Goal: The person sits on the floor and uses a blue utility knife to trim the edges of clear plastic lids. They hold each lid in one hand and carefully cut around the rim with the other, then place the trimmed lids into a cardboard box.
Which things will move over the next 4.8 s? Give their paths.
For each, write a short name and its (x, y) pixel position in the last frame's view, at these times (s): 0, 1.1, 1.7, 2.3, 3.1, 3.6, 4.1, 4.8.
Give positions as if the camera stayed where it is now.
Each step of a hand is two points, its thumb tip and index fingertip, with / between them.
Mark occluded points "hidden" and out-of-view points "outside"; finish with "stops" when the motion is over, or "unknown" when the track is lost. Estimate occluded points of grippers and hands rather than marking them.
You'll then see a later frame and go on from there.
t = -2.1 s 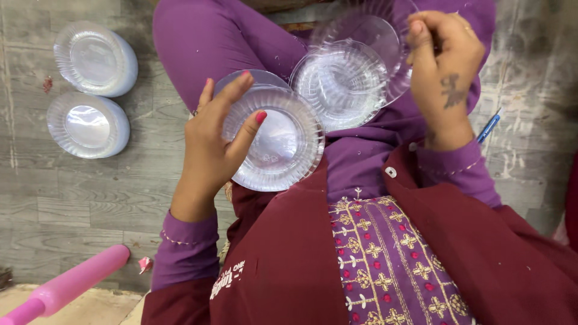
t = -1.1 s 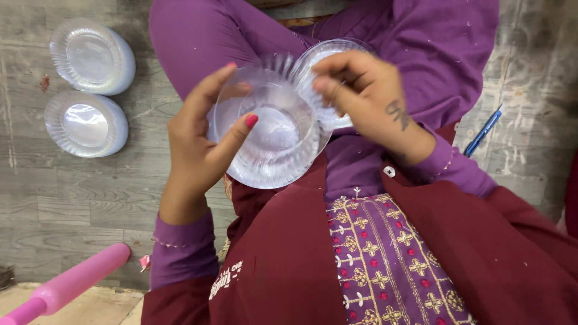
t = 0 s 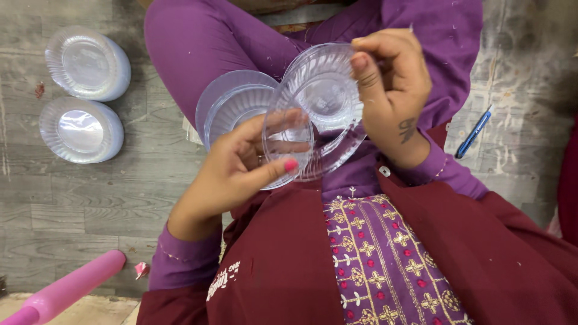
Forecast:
stack of clear plastic lids: (253, 128) (253, 128) (253, 128) (275, 133) (273, 154) (265, 162) (260, 164) (258, 161)
clear plastic lid: (318, 113) (372, 51) (331, 90) hidden hidden hidden hidden hidden
clear plastic lid: hidden (167, 79) (260, 126) hidden hidden hidden hidden hidden
left hand: (287, 165)/(292, 114) (117, 103)/(132, 92) (249, 95)/(247, 71) (290, 129)/(269, 90) (292, 146)/(280, 107) (262, 144)/(275, 120) (248, 128)/(275, 125) (254, 134)/(273, 127)
right hand: (359, 57)/(364, 46) (419, 31)/(430, 10) (359, 67)/(356, 46) (366, 73)/(381, 48) (295, 143)/(288, 104) (303, 140)/(303, 107) (301, 146)/(306, 124) (304, 180)/(317, 168)

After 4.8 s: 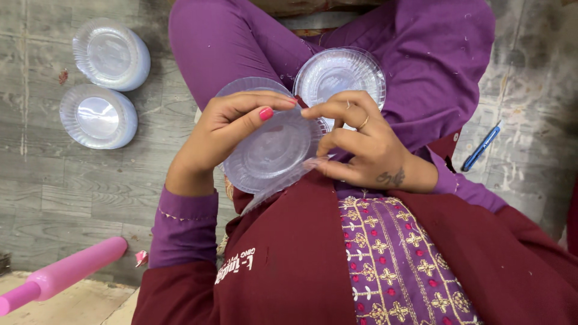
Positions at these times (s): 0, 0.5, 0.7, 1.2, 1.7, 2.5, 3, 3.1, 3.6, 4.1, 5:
stack of clear plastic lids: (269, 140) (270, 139) (269, 139) (268, 136) (269, 136) (266, 135) (263, 133) stops
left hand: (268, 112)/(287, 108) (275, 123)/(291, 111) (276, 126)/(291, 109) (278, 141)/(292, 111) (241, 98)/(295, 108) (244, 105)/(298, 111) (241, 100)/(297, 113) (241, 100)/(297, 113) (236, 95)/(296, 113) (239, 99)/(296, 114) (234, 93)/(296, 120)
right hand: (313, 163)/(327, 150) (315, 171)/(332, 158) (318, 174)/(339, 164) (323, 161)/(315, 129) (323, 160)/(337, 146) (320, 167)/(310, 101) (319, 160)/(323, 131) (323, 162)/(330, 140) (321, 163)/(334, 145) (320, 163)/(311, 120) (315, 160)/(323, 137)

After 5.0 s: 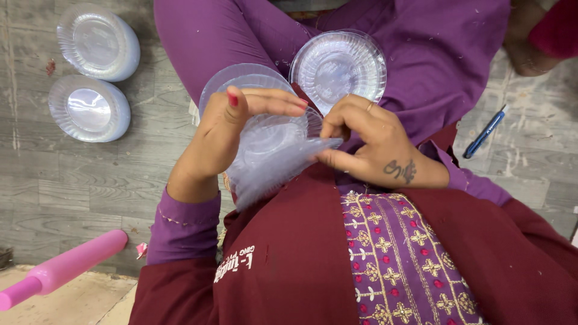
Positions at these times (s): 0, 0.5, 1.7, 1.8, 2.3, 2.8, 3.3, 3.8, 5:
stack of clear plastic lids: (260, 126) (259, 125) (260, 125) (259, 124) (251, 121) (246, 119) (259, 111) stops
small bunch of clear plastic lids: hidden hidden hidden hidden (282, 134) (281, 150) (273, 158) (281, 166) (286, 136)
left hand: (232, 92)/(297, 115) (221, 85)/(295, 117) (282, 108)/(287, 103) (277, 99)/(287, 96) (237, 77)/(287, 69) (247, 86)/(292, 62) (240, 79)/(231, 64) (257, 106)/(248, 91) (259, 120)/(255, 118)
right hand: (317, 155)/(325, 131) (316, 155)/(330, 131) (381, 66)/(392, 40) (365, 62)/(376, 38) (305, 145)/(313, 123) (299, 150)/(319, 133) (316, 145)/(332, 141) (323, 147)/(339, 140) (325, 135)/(323, 121)

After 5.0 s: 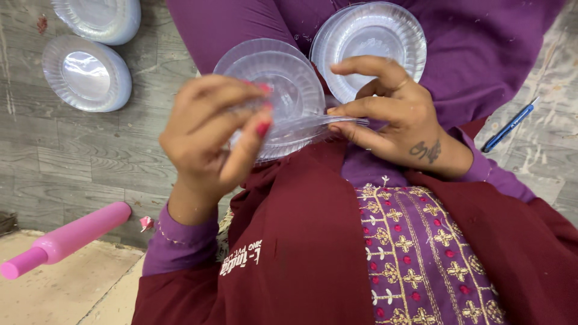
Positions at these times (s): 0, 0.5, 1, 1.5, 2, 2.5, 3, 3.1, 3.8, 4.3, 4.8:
stack of clear plastic lids: (370, 51) (370, 51) (370, 51) (370, 51) (349, 58) outside outside outside outside outside (43, 102)
stack of clear plastic lids: (269, 97) (269, 97) (269, 97) (269, 97) (269, 97) (269, 97) (269, 97) (269, 97) (269, 97) (231, 105) (289, 90)
small bunch of clear plastic lids: (298, 129) (291, 139) (296, 114) (448, 22) hidden hidden hidden hidden hidden hidden hidden
left hand: (270, 113)/(264, 108) (239, 71)/(232, 65) (289, 134)/(293, 85) (331, 17)/outside (337, 81)/(302, 22) outside outside outside outside outside (24, 85)/(13, 74)
right hand: (339, 127)/(339, 113) (337, 130)/(335, 117) (336, 117)/(343, 94) (479, 4)/outside (360, 68)/(398, 20) outside outside outside outside (269, 96)/(250, 50) (310, 73)/(292, 42)

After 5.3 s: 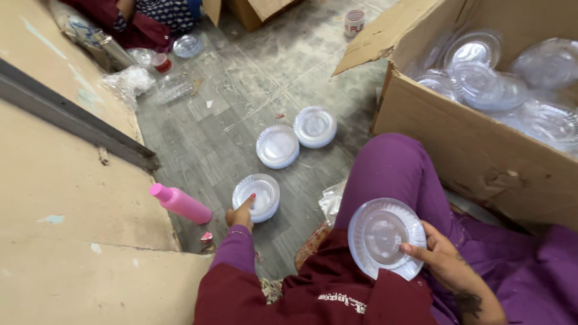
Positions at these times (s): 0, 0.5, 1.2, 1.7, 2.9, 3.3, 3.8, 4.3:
stack of clear plastic lids: (256, 198) (255, 200) (258, 194) (256, 196) hidden (270, 191) stops
stack of clear plastic lids: (387, 239) (386, 239) (386, 240) (385, 241) (463, 269) (478, 262) (480, 265) (483, 233)
left hand: (257, 188)/(240, 200) (249, 180)/(236, 204) (288, 203)/(246, 175) (282, 211)/(271, 167) (405, 153)/(403, 112) (535, 106)/(544, 90) (522, 113)/(515, 114) (544, 114)/(520, 119)
right hand: (403, 245)/(399, 223) (402, 243)/(400, 221) (401, 244)/(399, 220) (399, 244)/(395, 220) (460, 254)/(458, 231) (478, 254)/(469, 236) (478, 251)/(467, 239) (468, 227)/(455, 220)

